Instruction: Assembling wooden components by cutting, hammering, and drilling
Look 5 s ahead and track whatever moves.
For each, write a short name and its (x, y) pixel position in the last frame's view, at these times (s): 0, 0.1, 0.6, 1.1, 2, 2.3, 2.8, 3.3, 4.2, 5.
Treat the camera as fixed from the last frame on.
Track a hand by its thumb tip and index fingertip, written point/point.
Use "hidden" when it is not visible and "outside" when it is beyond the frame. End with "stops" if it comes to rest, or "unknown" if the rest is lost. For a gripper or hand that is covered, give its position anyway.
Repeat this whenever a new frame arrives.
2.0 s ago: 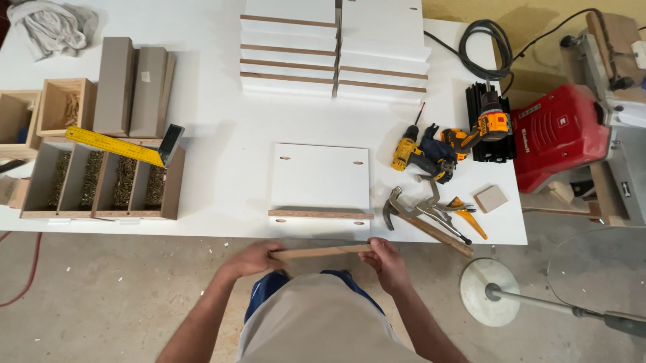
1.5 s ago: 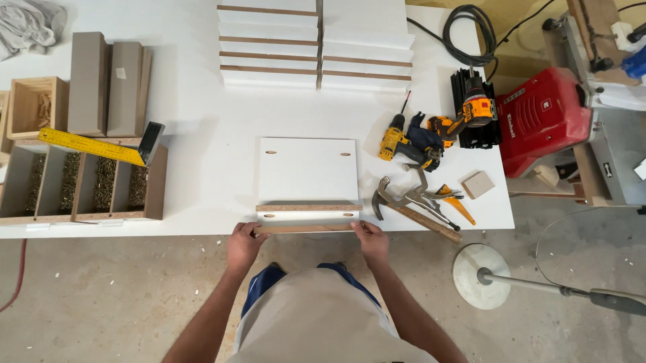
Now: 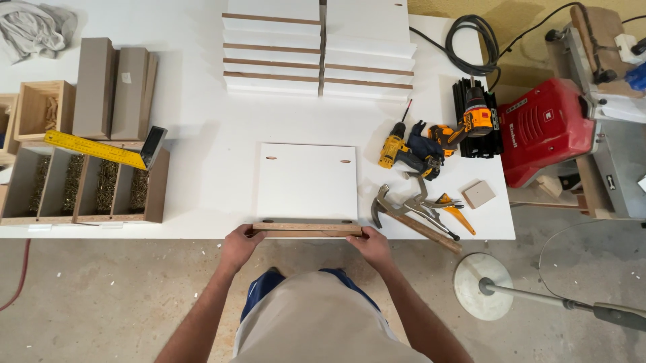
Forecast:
left hand: (267, 233)/(254, 227) (270, 239)/(251, 225) (260, 240)/(255, 227) (259, 237)/(256, 224) (264, 239)/(254, 228) (264, 239)/(254, 228) (263, 239)/(254, 230) (262, 238)/(254, 230) (263, 239)/(254, 230) (297, 237)/(299, 233)

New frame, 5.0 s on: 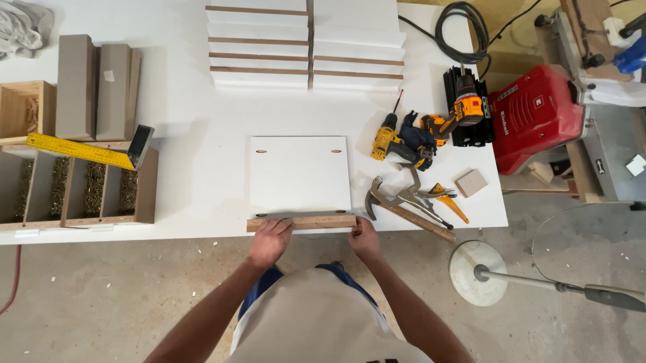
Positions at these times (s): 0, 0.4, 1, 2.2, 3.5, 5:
metal locking C-clamp: (411, 194) (410, 196) (413, 199) (326, 235) (336, 247) (336, 247)
left hand: (290, 233)/(292, 229) (289, 232)/(292, 229) (290, 230)/(292, 230) (291, 231)/(292, 230) (281, 226)/(279, 221) (257, 223)/(247, 226)
right hand: (352, 233)/(357, 219) (411, 213)/(423, 192) (423, 213)/(424, 197) (335, 257)/(336, 248) (352, 219)/(354, 228) (377, 208)/(381, 199)

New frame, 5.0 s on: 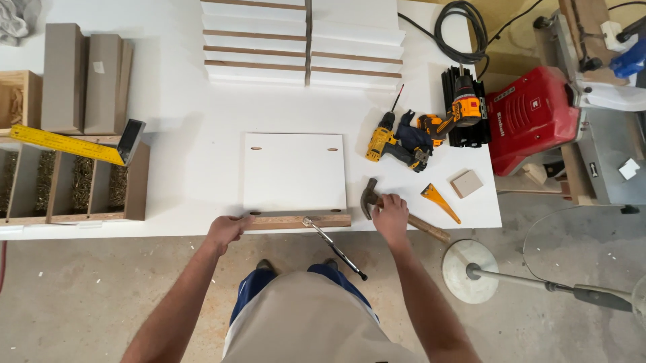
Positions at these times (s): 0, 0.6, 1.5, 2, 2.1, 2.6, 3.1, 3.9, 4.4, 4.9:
claw hammer with wooden handle: (398, 213) (383, 261) (374, 262) (397, 219) (396, 219) (382, 260) (377, 261) (381, 256) (375, 261) (383, 252)
right hand: (375, 208)/(379, 199) (380, 225)/(370, 239) (373, 225)/(363, 237) (380, 210)/(386, 196) (379, 208)/(385, 198) (378, 226)/(367, 235) (374, 226)/(363, 236) (378, 222)/(368, 231) (374, 227)/(362, 236) (375, 222)/(373, 224)

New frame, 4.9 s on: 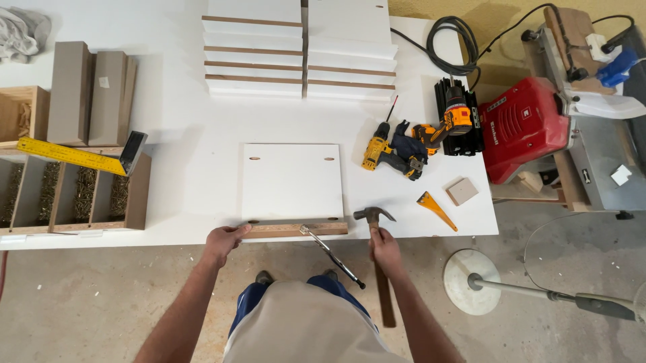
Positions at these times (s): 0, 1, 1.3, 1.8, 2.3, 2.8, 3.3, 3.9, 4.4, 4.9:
claw hammer with wooden handle: (380, 258) (396, 214) stops
yellow cordless drill with long bit: (376, 150) (376, 150) (376, 150) (376, 150) (376, 150) (376, 150) (379, 148) (393, 148) (263, 235) (243, 252)
left hand: (249, 227)/(237, 232) (249, 228)/(239, 232) (248, 229)/(238, 234) (247, 240)/(249, 226) (247, 240)/(248, 229) (247, 238)/(248, 229) (241, 256)/(220, 235) (79, 220)/(84, 219) (83, 186)/(87, 186) (109, 183)/(109, 178)
right hand: (371, 228)/(370, 231) (334, 225)/(339, 227) (331, 225)/(340, 225) (340, 237)/(338, 223) (340, 237)/(339, 224) (340, 236)/(340, 224) (384, 162)/(390, 148) (395, 157)/(406, 150) (274, 248)/(277, 251) (246, 264)/(257, 254)

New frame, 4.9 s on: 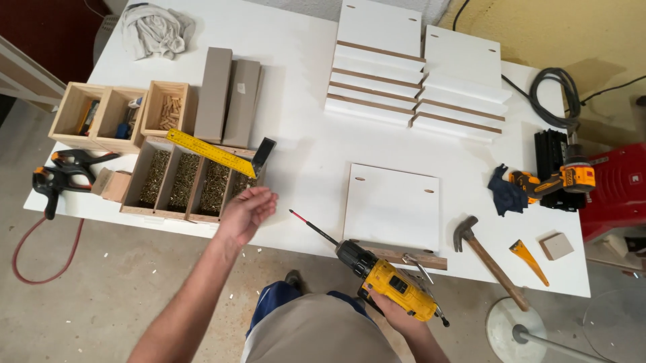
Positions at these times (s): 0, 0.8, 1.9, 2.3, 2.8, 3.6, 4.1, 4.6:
yellow cordless drill with long bit: (394, 285) (503, 325) (460, 210) (449, 216) (445, 219) (443, 227) stops
small screw: (249, 189) (401, 237) (399, 240) (398, 245) hidden hidden hidden hidden
left hand: (267, 195)/(267, 190) (400, 236)/(398, 232) (397, 239)/(404, 241) (394, 245)/(397, 245) (388, 252)/(381, 248) stops
right hand: (369, 291)/(378, 283) (468, 323)/(471, 312) (451, 235)/(464, 251) (442, 237)/(454, 253) (440, 239)/(449, 248) (442, 248)/(448, 251) stops

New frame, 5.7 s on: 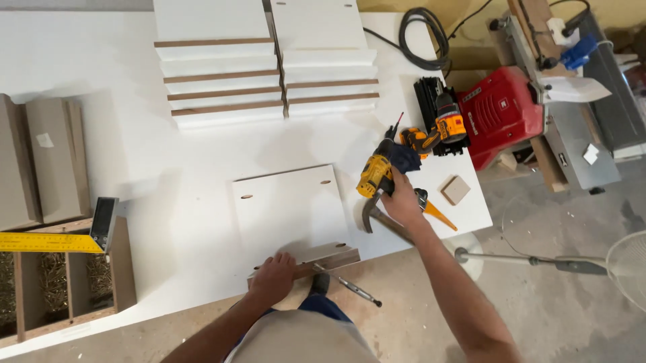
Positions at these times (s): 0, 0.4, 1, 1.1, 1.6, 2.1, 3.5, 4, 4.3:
white board with brown edge: (305, 271) (306, 270) (303, 267) (303, 267) (305, 269) (304, 269) (308, 271) (310, 279) (321, 295)
metal locking C-clamp: (346, 283) (346, 283) (346, 283) (343, 280) (342, 277) (326, 271) (446, 195) (446, 198) (459, 206)
yellow cordless drill with long bit: (376, 173) (369, 156) stops
left hand: (290, 273)/(291, 262) (290, 274)/(288, 267) (290, 276)/(287, 264) (290, 276)/(287, 264) (293, 278)/(289, 261) (293, 279)/(290, 260) (307, 278)/(311, 267) (310, 284)/(314, 274) (313, 300)/(323, 288)
right hand: (384, 193)/(390, 165) (382, 171)/(385, 151) (384, 286)/(370, 279) (380, 296)/(364, 287) (363, 295)/(353, 291) (342, 294)/(339, 283) (439, 210)/(454, 209) (438, 213)/(453, 207) (430, 231)/(430, 225)

